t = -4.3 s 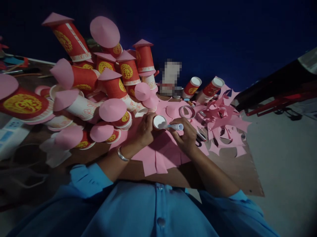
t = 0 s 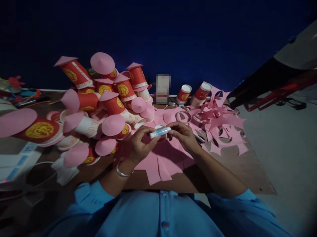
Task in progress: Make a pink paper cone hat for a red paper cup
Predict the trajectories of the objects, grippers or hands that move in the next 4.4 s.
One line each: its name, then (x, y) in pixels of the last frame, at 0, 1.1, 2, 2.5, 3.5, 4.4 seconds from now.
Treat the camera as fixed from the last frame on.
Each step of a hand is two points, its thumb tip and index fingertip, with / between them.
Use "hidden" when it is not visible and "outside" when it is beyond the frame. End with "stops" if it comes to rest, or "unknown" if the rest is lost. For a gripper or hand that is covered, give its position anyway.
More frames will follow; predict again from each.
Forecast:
red paper cup: (159, 132) (159, 132) (158, 133) (159, 135) (160, 135) (162, 137)
white and blue glue tube: (160, 132) (188, 123) (204, 125) stops
left hand: (157, 134)/(154, 132) (161, 136)/(151, 120) (162, 139)/(155, 123) (162, 140)/(157, 123) (162, 141)/(157, 124) (163, 143)/(160, 127)
right hand: (168, 131)/(167, 129) (177, 125)/(176, 121) (201, 128)/(199, 123) (200, 128)/(200, 126) (191, 128)/(189, 128) (195, 131)/(194, 128)

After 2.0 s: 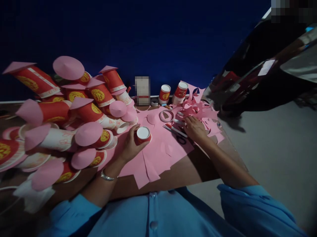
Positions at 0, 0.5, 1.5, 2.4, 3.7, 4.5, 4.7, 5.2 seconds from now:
pink paper cone hat: (153, 118) (153, 118) (153, 118) (153, 118) (153, 118) (149, 119) (142, 117) (137, 125)
left hand: (147, 140)/(139, 126) (148, 142)/(141, 126) (148, 143)/(140, 126) (148, 145)/(144, 129) (139, 133)/(141, 129) (139, 134)/(138, 129) (138, 133)/(135, 126) (134, 132)/(130, 136)
right hand: (183, 124)/(182, 120) (182, 125)/(183, 123) (174, 126)/(172, 126) (179, 128)/(177, 126) (158, 121)/(155, 112) (155, 122)/(152, 111) (151, 123)/(148, 108) (150, 128)/(150, 112)

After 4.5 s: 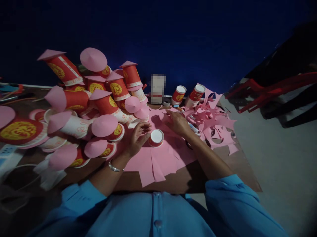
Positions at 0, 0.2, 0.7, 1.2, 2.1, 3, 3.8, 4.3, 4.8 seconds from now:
pink paper cone hat: (161, 118) (158, 116) (155, 124) (161, 134) (158, 135) stops
left hand: (150, 132)/(149, 126) (149, 131)/(147, 123) (148, 129)/(142, 133) (155, 133)/(148, 137) (154, 134)/(147, 137) (154, 134)/(147, 138) (154, 136)/(147, 138) (153, 138)/(149, 126) (156, 140)/(157, 129)
right hand: (165, 122)/(164, 110) (163, 122)/(163, 107) (165, 129)/(166, 112) (167, 133)/(170, 138) (164, 134)/(167, 139) (163, 136)/(166, 140) (163, 137)/(166, 141) (165, 135)/(168, 122) (159, 142)/(166, 119)

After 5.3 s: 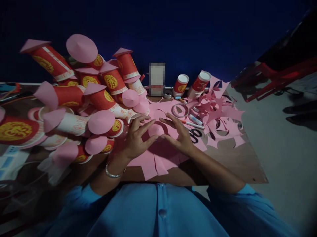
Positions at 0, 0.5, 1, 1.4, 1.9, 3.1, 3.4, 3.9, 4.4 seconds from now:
left hand: (156, 134)/(157, 121) (156, 133)/(159, 123) (148, 127)/(147, 119) (153, 129)/(150, 120) (152, 128)/(149, 121) (155, 136)/(150, 118) (157, 138)/(153, 121) (156, 135)/(154, 124) (152, 129)/(148, 119)
right hand: (160, 136)/(167, 112) (159, 135)/(164, 113) (161, 136)/(166, 113) (166, 128)/(171, 111) (165, 127)/(165, 117) (161, 140)/(168, 112) (159, 138)/(167, 113) stops

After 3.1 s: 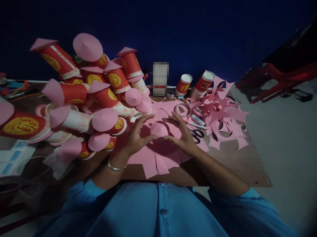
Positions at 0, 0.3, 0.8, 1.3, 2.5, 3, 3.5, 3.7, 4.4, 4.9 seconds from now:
left hand: (157, 135)/(152, 117) (159, 137)/(155, 120) (158, 134)/(156, 123) (154, 128)/(151, 118) (157, 122)/(155, 118) (159, 122)/(158, 118) (160, 121)/(158, 118) (158, 121)/(158, 118) (158, 130)/(155, 117) (156, 133)/(149, 114)
right hand: (163, 139)/(171, 111) (161, 137)/(170, 112) (162, 136)/(170, 112) (162, 136)/(169, 113) (161, 136)/(168, 113) (161, 136)/(169, 112) (161, 137)/(170, 112) (163, 135)/(171, 112) (166, 128)/(169, 113) (165, 134)/(173, 112)

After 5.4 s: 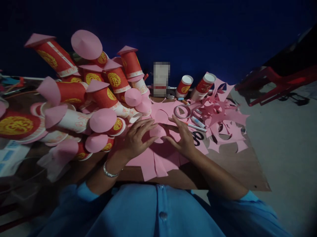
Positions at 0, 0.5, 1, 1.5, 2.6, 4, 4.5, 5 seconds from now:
left hand: (158, 136)/(158, 125) (154, 125)/(152, 117) (156, 122)/(154, 117) (159, 123)/(156, 117) (154, 123)/(153, 118) (155, 135)/(153, 121) (153, 127)/(154, 122) (157, 123)/(156, 118)
right hand: (162, 138)/(171, 116) (162, 138)/(171, 116) (161, 139)/(169, 116) (161, 139)/(170, 116) (162, 138)/(171, 116) (167, 134)/(175, 111) (168, 129)/(173, 110) (165, 127)/(170, 110)

